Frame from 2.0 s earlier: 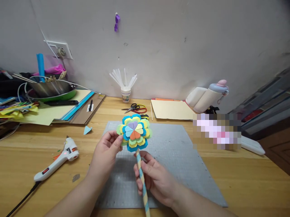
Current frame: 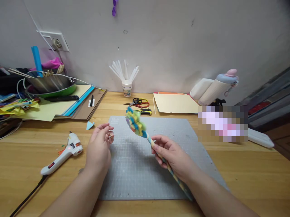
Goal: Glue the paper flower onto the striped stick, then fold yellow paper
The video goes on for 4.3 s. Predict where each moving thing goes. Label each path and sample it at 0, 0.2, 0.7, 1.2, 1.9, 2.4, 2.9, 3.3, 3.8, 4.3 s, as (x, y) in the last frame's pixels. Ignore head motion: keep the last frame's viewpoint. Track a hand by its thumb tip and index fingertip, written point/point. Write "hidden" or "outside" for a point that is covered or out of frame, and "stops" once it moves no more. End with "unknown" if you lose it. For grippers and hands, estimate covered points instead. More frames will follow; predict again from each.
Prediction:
paper flower on striped stick: (137, 125) (133, 141) (138, 145) (138, 145) (138, 145) (138, 144) (138, 147) (136, 150) stops
white hot glue gun: (66, 153) (66, 153) (66, 153) (66, 153) (67, 152) (68, 148) (106, 191) (112, 186) (112, 183) (100, 185)
left hand: (110, 127)/(108, 126) (105, 127)/(102, 125) (124, 137)/(126, 136) (120, 135)/(121, 133) (70, 155)/(57, 149) (75, 152)/(72, 150) (104, 211)/(110, 190) (115, 195)/(108, 201) (115, 191)/(110, 197) (102, 192)/(97, 200)
right hand: (153, 145)/(149, 141) (157, 152)/(148, 148) (160, 155)/(150, 146) (156, 154)/(146, 149) (156, 155)/(147, 146) (160, 152)/(155, 150) (165, 153)/(159, 148) (165, 155)/(158, 150) stops

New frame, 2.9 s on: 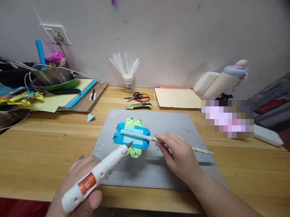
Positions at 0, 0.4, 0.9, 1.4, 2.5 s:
white hot glue gun: (99, 174) (104, 170) (105, 168) (94, 169) (95, 170)
left hand: (95, 190)/(103, 174) (107, 178)/(101, 183) (108, 175)/(104, 180) (96, 175)/(91, 182) (97, 175)/(95, 176)

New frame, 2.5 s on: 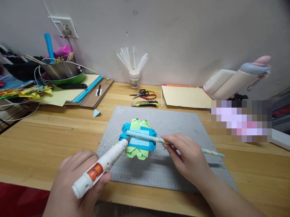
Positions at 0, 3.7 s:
paper flower on striped stick: (139, 139) (159, 159)
white hot glue gun: (102, 165) (78, 208)
left hand: (104, 170)/(103, 172) outside/(85, 195)
right hand: (168, 146)/(162, 141) (178, 139)/(170, 135)

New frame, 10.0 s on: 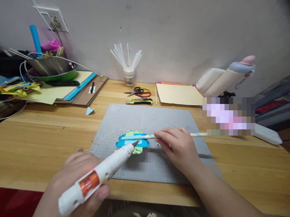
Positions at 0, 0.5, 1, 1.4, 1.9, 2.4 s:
white hot glue gun: hidden hidden (110, 184) (116, 179) (117, 178) (118, 178)
right hand: (159, 138)/(155, 136) (162, 138)/(157, 136) (171, 138)/(161, 141) stops

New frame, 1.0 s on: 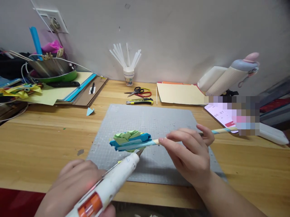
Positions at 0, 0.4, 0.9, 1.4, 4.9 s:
paper flower on striped stick: (132, 142) (132, 142) (131, 142) (131, 142) (140, 132)
white hot glue gun: (109, 187) (115, 181) (117, 180) (118, 180) (76, 131)
left hand: (111, 194)/(108, 194) (117, 184)/(109, 185) (120, 183)/(109, 188) (122, 183)/(110, 188) (75, 139)/(74, 130)
right hand: (171, 139)/(161, 142) (171, 140)/(160, 143) (170, 139)/(161, 144) (170, 139)/(161, 144) (163, 132)/(160, 128)

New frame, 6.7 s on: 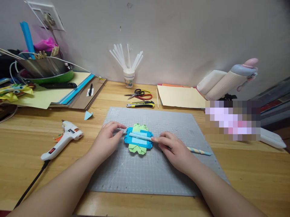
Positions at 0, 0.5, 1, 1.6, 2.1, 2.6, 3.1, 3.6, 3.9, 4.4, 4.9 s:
paper flower on striped stick: (140, 139) (140, 139) (140, 139) (142, 129) (148, 120) (152, 116) (147, 122) (147, 122) (147, 122) (146, 124) (150, 126)
left hand: (123, 130)/(126, 129) (123, 129)/(125, 129) (124, 130)/(125, 129) (108, 121)/(108, 114) (129, 125)/(126, 125) (143, 134)/(139, 136) (143, 136)/(137, 141) (144, 137)/(137, 142) (153, 150)/(150, 149) (153, 152)/(148, 153) (155, 154)/(149, 157)
right hand: (161, 143)/(151, 141) (165, 145)/(157, 142) (163, 145)/(157, 143) (166, 143)/(164, 141) (158, 149)/(153, 151) (152, 147)/(147, 146) (147, 157)/(142, 154) (147, 157)/(143, 154) (147, 158)/(141, 155) (177, 140)/(178, 137) (169, 136)/(163, 138)

